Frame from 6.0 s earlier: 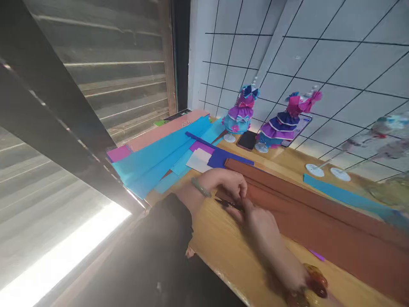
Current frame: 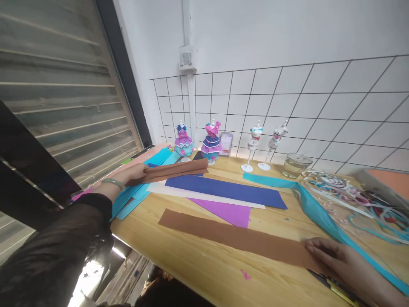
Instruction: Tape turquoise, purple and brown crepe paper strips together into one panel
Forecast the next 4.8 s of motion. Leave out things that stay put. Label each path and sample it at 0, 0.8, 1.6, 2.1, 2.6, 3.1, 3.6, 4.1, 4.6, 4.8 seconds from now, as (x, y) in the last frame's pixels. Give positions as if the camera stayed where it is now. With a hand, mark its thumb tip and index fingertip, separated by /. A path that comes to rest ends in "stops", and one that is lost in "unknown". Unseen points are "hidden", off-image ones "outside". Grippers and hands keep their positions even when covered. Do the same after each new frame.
turquoise crepe paper strip: (303, 195) (303, 195) (303, 195) (303, 195) (303, 195) (303, 195) (303, 195) (289, 199) (266, 212) (256, 203)
thin roll of tape: (404, 294) (404, 294) (404, 294) (404, 294) (404, 294) (404, 294) (404, 294) (404, 294) (346, 270) (331, 264)
white crepe paper sheet: (201, 196) (201, 196) (223, 196) (224, 197) (207, 190) (213, 187) (210, 190) (205, 193) stops
left hand: (148, 174)/(150, 174) (218, 194)/(223, 195) (221, 194)/(223, 192) (222, 197)/(221, 196) (228, 198)/(226, 200) (230, 190)/(228, 191) (243, 201)/(242, 202) (277, 227)/(295, 218) (270, 221)/(260, 216) (259, 206)/(250, 205)

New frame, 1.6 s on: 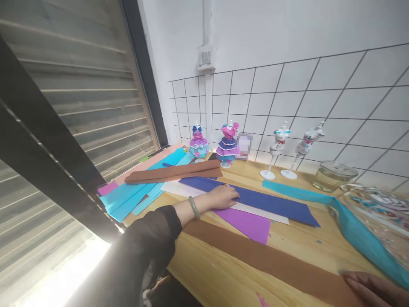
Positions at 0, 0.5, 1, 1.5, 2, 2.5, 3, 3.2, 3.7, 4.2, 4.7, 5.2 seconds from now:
turquoise crepe paper strip: (342, 213) (342, 213) (342, 213) (342, 213) (342, 213) (324, 218) (292, 229) (279, 216) (273, 225) (244, 217) (246, 217) (288, 222)
white crepe paper sheet: (240, 206) (241, 207) (218, 196) (224, 195) (223, 198) (223, 202) stops
left hand: (236, 201)/(239, 199) (238, 205)/(236, 203) (244, 206)/(242, 209) (247, 198)/(245, 199) (262, 212)/(261, 213) (307, 251)/(333, 244) (297, 241)/(284, 234) (283, 221)/(271, 219) (271, 221)/(264, 226) (241, 218)/(240, 221) (246, 218)/(243, 222) (306, 230)/(299, 232)

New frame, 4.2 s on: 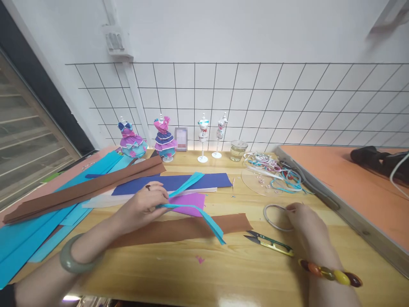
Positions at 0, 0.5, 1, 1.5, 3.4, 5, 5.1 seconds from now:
turquoise crepe paper strip: (174, 204) (174, 203) (209, 193) (208, 198) (180, 213) (186, 216) (180, 217)
thin roll of tape: (279, 217) (290, 219) stops
left hand: (170, 206)/(171, 209) (171, 205)/(171, 209) (216, 195)/(215, 197) (207, 197)/(200, 201) (111, 221)/(114, 217) (108, 215)/(106, 210) (107, 213)/(105, 210)
right hand: (288, 211)/(287, 210) (240, 213)/(232, 198) (235, 219)/(229, 196) (238, 209)/(236, 195) (237, 207)/(239, 196) unknown

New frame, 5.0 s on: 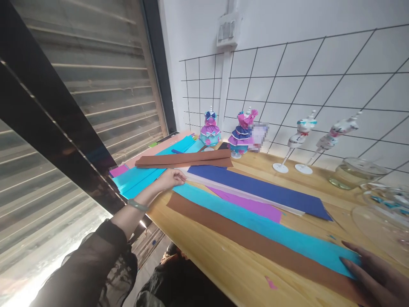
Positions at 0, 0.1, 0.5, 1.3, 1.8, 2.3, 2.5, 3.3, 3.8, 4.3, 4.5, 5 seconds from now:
turquoise crepe paper strip: (249, 220) (248, 219) (244, 220) (240, 217) (248, 221) (253, 223) (253, 223) (253, 223) (249, 222) (249, 226) (249, 225) (250, 223)
dark blue crepe paper sheet: (252, 187) (252, 187) (252, 187) (252, 187) (252, 187) (254, 183) (252, 179) (247, 168) stops
white crepe paper sheet: (233, 191) (233, 191) (233, 191) (233, 191) (234, 188) (231, 184) (230, 181) (221, 173) stops
purple crepe paper sheet: (254, 206) (254, 206) (254, 206) (254, 206) (254, 206) (264, 208) (261, 198) (261, 184) (256, 185) stops
left hand: (187, 185)/(185, 180) (186, 183)/(185, 180) (185, 187)/(184, 186) (189, 188)/(188, 187) (203, 195)/(203, 187) (239, 199)/(244, 191) (240, 191)/(243, 186) (243, 191)/(246, 179) (217, 212)/(216, 200) (215, 215)/(207, 209) (212, 217)/(209, 211) (210, 217)/(205, 216)

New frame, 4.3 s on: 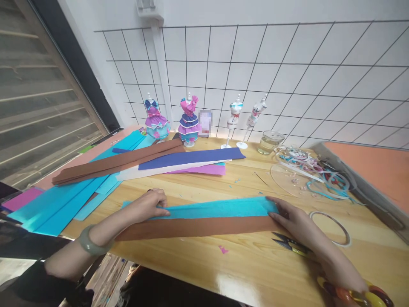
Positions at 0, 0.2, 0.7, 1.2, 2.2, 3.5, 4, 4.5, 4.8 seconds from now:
brown crepe paper strip: (199, 227) (198, 227) (198, 225) (211, 202) (205, 194) stops
turquoise crepe paper strip: (203, 210) (203, 209) (203, 207) (210, 190) (205, 205) (205, 212) (207, 210) (200, 209) (201, 210)
left hand: (170, 212)/(163, 209) (168, 216)/(165, 210) (165, 216)/(160, 217) (169, 185)/(170, 190) (168, 194)/(176, 194) (168, 215)/(174, 217) (145, 211)/(153, 206) (138, 214)/(147, 202) (139, 213)/(148, 200)
right hand: (270, 214)/(266, 198) (271, 210)/(268, 195) (273, 206)/(273, 190) (278, 201)/(282, 183) (278, 208)/(272, 210) unknown

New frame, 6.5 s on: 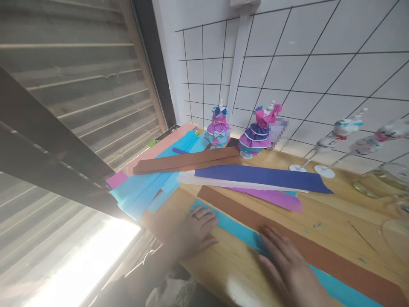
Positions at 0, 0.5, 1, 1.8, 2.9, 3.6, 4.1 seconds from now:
brown crepe paper strip: (272, 229) (272, 229) (272, 229) (270, 228) (277, 235) (272, 233) (262, 232)
turquoise crepe paper strip: (256, 240) (264, 249) (258, 244) (251, 245) (250, 241) (268, 253) (268, 253)
left hand: (218, 243)/(219, 224) (212, 234)/(208, 232) (209, 237)/(209, 224) (214, 242)/(211, 226) (214, 240)/(210, 225) (214, 237)/(211, 221) (213, 235)/(216, 215)
right hand: (262, 262)/(260, 237) (238, 257)/(242, 234) (239, 257)/(245, 234) (250, 224)/(245, 218) (250, 230)/(241, 223) (280, 242)/(269, 231) outside/(380, 293)

